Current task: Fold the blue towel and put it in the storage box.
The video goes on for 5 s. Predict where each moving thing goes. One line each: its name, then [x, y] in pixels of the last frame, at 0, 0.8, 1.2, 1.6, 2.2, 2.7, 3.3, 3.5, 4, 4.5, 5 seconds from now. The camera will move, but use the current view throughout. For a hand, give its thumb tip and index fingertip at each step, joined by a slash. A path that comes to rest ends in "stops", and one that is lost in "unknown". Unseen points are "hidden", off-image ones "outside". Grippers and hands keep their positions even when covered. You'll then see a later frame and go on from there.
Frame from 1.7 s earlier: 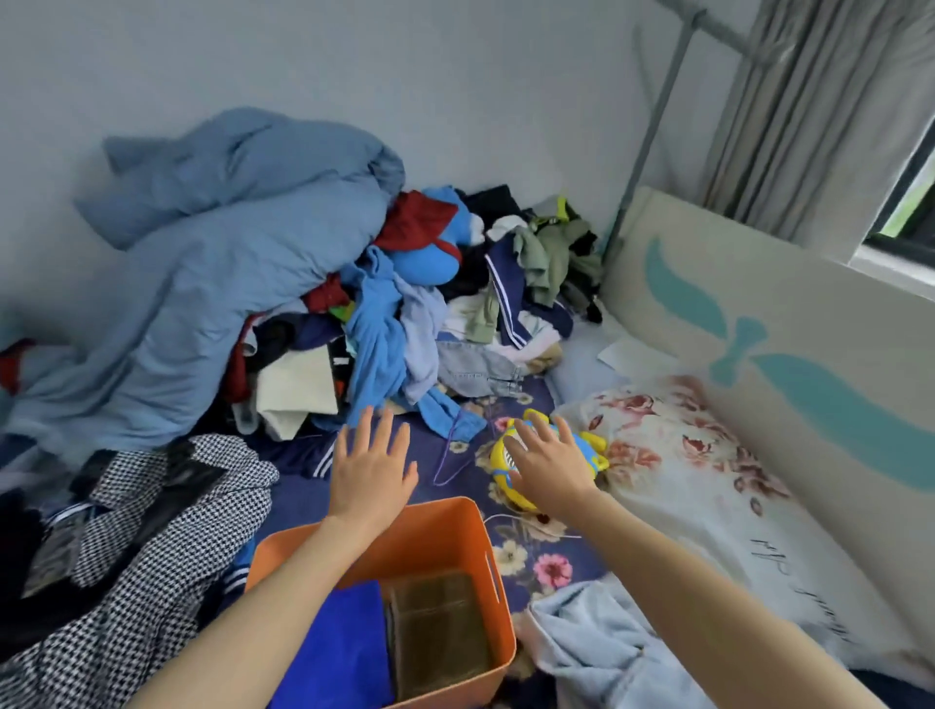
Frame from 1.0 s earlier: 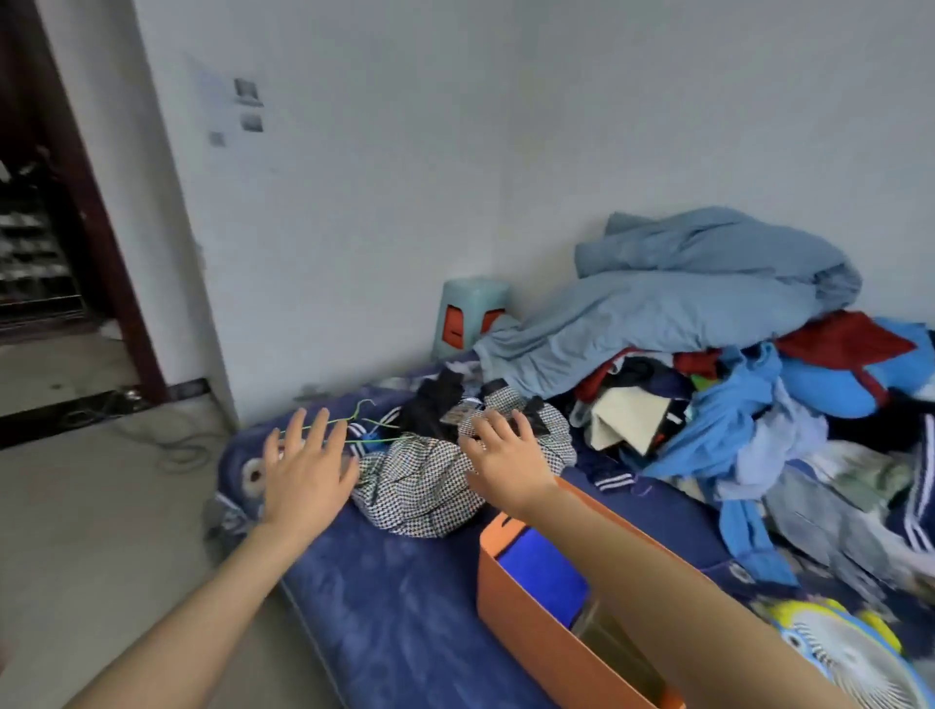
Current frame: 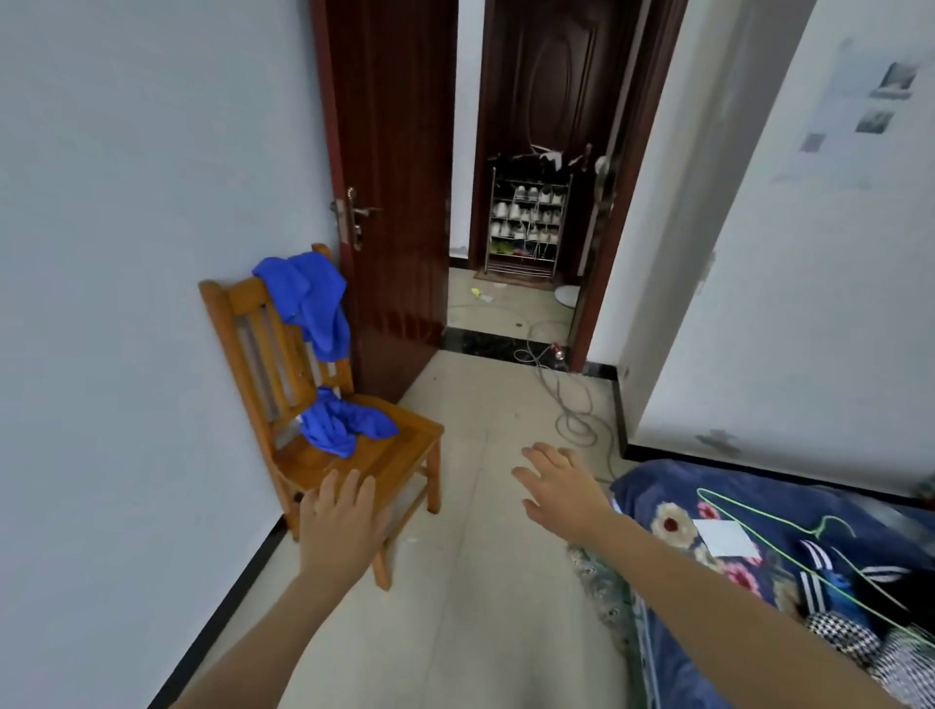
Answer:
blue towel: [340, 422] [340, 422] [340, 422] [340, 422] [340, 422] [340, 422] [340, 422] [337, 424] [345, 412] [365, 350] [365, 296]
left hand: [378, 518]/[361, 515] [434, 401]/[411, 386] [426, 361]/[407, 354] [419, 351]/[400, 349] [427, 364]/[410, 372] [405, 373]/[393, 387] [397, 405]/[387, 419] [388, 421]/[378, 438] [398, 415]/[395, 420] [394, 342]/[390, 341] [373, 214]/[372, 213]
right hand: [545, 552]/[533, 507] [543, 394]/[527, 375] [518, 347]/[504, 331] [478, 306]/[464, 301] [462, 330]/[446, 329] [404, 331]/[389, 336] [394, 384]/[381, 395] [372, 411]/[358, 425] [386, 397]/[378, 397] [334, 326]/[331, 330] [320, 262]/[318, 264]

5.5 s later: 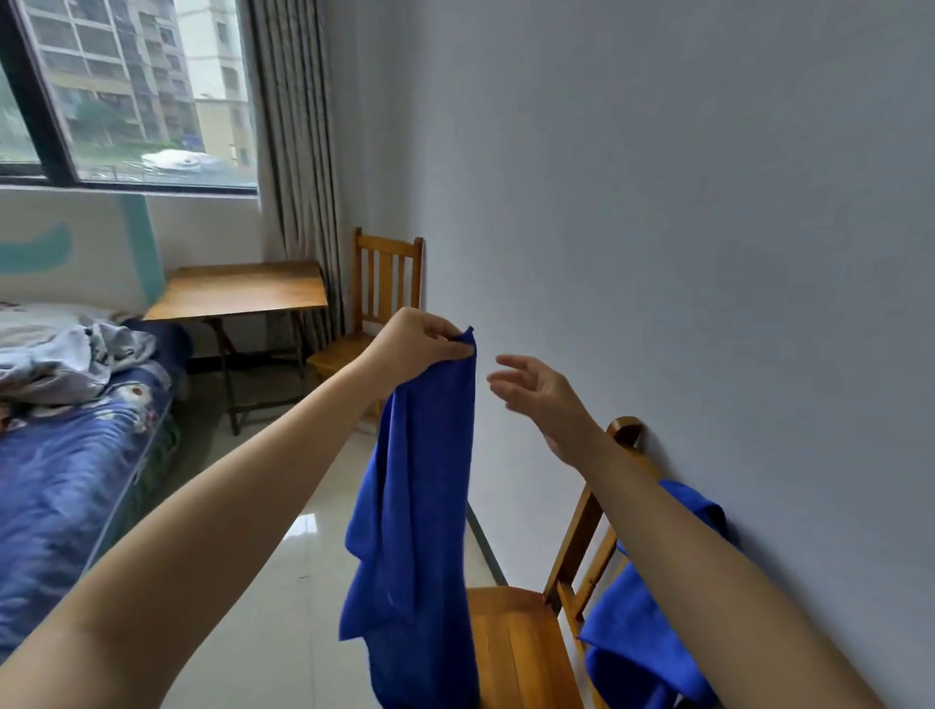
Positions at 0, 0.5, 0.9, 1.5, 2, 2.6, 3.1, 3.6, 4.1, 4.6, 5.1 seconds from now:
blue towel: [421, 519] [393, 535] [434, 499] [467, 420] [475, 492] [472, 689] outside outside [469, 689] stops
left hand: [469, 340]/[469, 339] [450, 376]/[446, 382] [397, 448]/[401, 427] [356, 296]/[359, 297] [353, 455]/[366, 456] outside outside outside [372, 654]/[377, 651] [383, 601]/[389, 597] [397, 589]/[400, 590]
right hand: [490, 382]/[491, 362] [448, 369]/[442, 367] [503, 306]/[504, 308] [603, 266]/[601, 264] [599, 420]/[597, 422] outside outside outside [569, 632]/[566, 638] [544, 584]/[543, 587] [527, 588]/[531, 593]

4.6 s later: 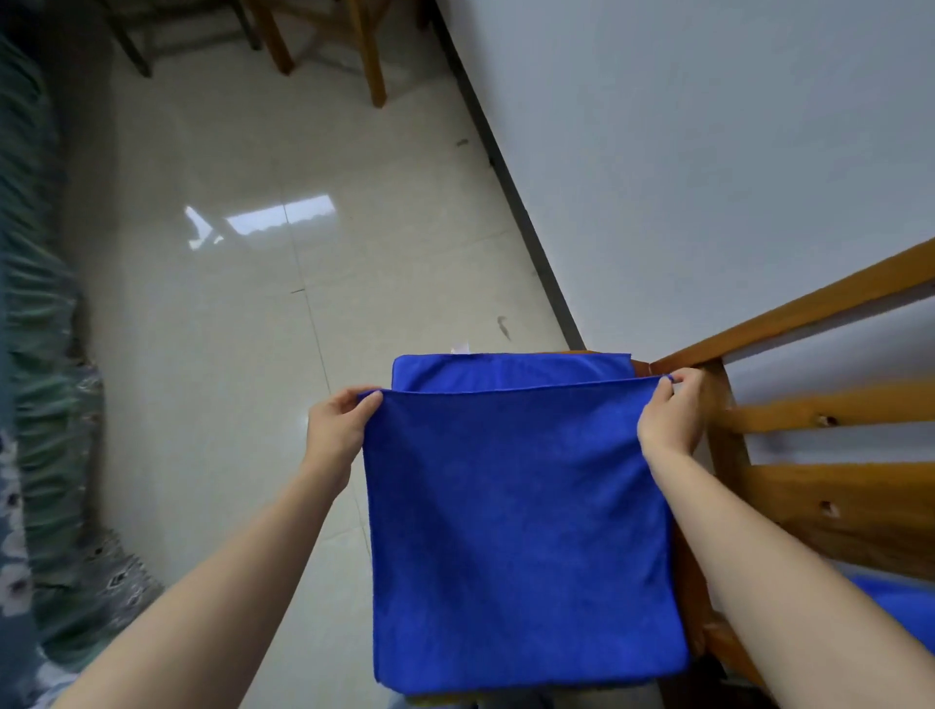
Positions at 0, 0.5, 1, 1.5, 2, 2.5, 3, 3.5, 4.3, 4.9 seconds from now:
blue towel: [519, 519] [518, 482] [514, 465] [503, 464] [502, 470] [499, 542] [501, 540] [490, 531] [509, 354] [512, 532]
left hand: [376, 395]/[385, 392] [405, 356]/[410, 360] [406, 337]/[410, 336] [394, 345]/[401, 345] [393, 374]/[401, 373] [372, 449]/[374, 449] [372, 438]/[374, 440] [338, 427]/[345, 417] [184, 337]/[152, 302] [358, 641]/[365, 650]
right hand: [678, 378]/[670, 377] [624, 357]/[628, 361] [620, 343]/[619, 347] [588, 326]/[587, 326] [559, 342]/[558, 349] [601, 441]/[600, 447] [593, 419]/[595, 413] [622, 410]/[618, 413] outside [721, 628]/[708, 621]

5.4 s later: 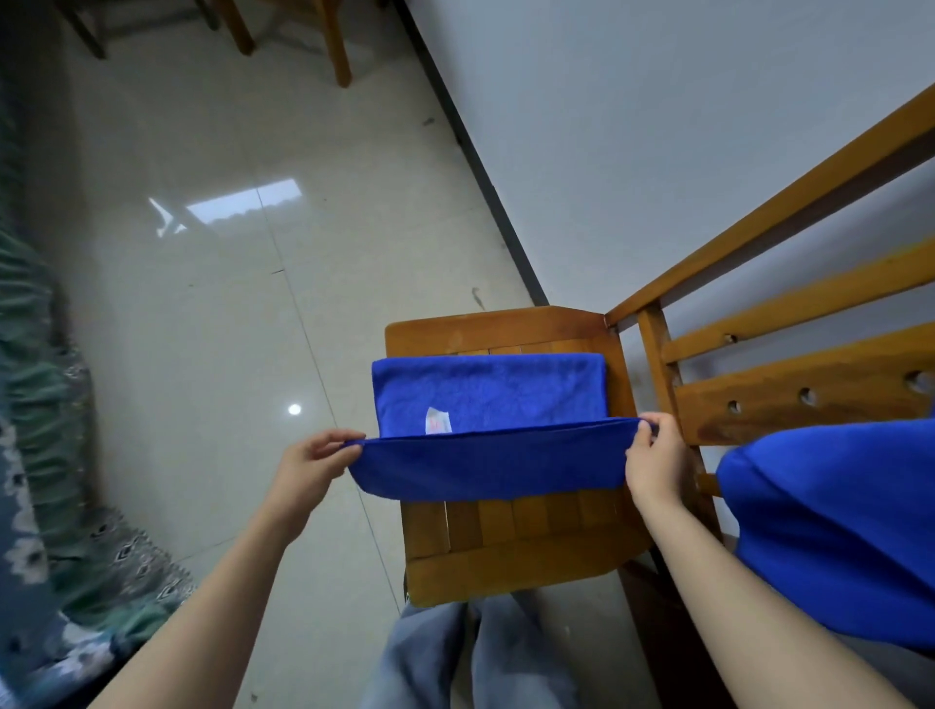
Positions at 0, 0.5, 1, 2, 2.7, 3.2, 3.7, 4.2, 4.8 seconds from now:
blue towel: [494, 428] [493, 418] [488, 416] [519, 424] [470, 422] [464, 430] [467, 428] [474, 424] [325, 236]
left hand: [358, 446]/[368, 438] [373, 379]/[377, 371] [393, 379]/[362, 355] [442, 481]/[431, 439] [413, 437]/[428, 428] [452, 446]/[431, 412] [457, 506]/[459, 460] [449, 470]/[461, 447] [222, 401]/[218, 273]
right hand: [644, 419]/[638, 415] [623, 364]/[616, 362] [584, 377]/[602, 350] [615, 432]/[631, 434] [429, 452]/[442, 454] [475, 443]/[494, 404] [503, 509]/[496, 452] [510, 454]/[505, 455] [483, 207]/[433, 225]

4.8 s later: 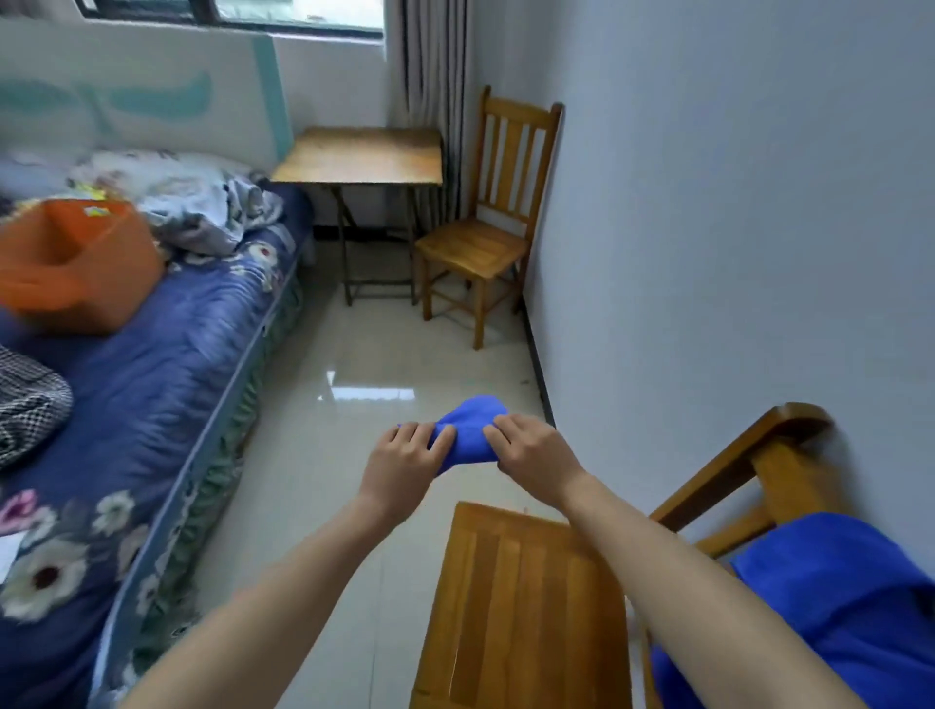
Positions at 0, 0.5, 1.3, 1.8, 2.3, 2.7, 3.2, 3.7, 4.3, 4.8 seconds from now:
blue towel: [470, 430] [174, 296] [78, 273] [164, 206] [178, 200] [210, 182] [188, 153] [134, 165] [41, 173] [63, 237]
left hand: [414, 472]/[441, 431] [80, 272]/[101, 228] [20, 249]/[0, 193] [114, 214]/[121, 154] [150, 209]/[140, 173] [181, 176]/[186, 160] [175, 158]/[166, 141] [122, 170]/[115, 162] [7, 169]/[12, 172] [81, 256]/[78, 255]
right hand: [516, 434]/[501, 435] [248, 259]/[215, 242] [105, 205]/[119, 207] [184, 151]/[176, 152] [196, 166]/[183, 160] [231, 161]/[230, 163] [203, 140]/[194, 141] [147, 156]/[131, 149] [48, 154]/[43, 161] [99, 223]/[93, 226]

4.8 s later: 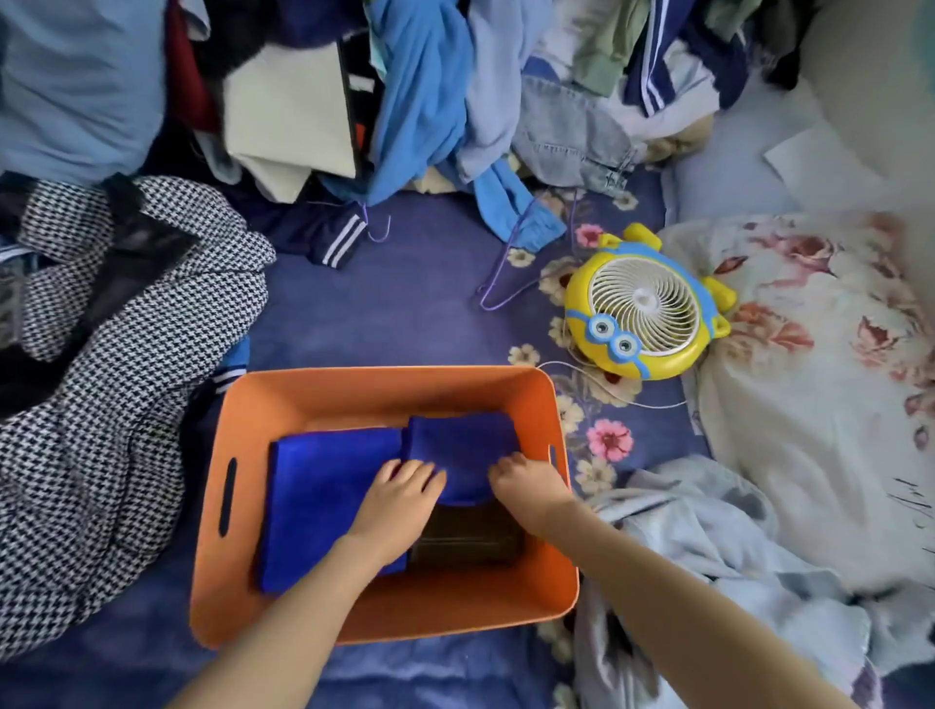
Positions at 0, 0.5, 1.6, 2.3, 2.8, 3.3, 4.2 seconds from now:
blue towel: [460, 456] [461, 487] [492, 513] [492, 513] hidden hidden hidden
left hand: [408, 516]/[426, 492] [443, 547]/[437, 522] [550, 463]/[544, 417] unknown
right hand: [517, 510]/[510, 495] [502, 519]/[491, 501] [797, 527]/[823, 449] outside unknown

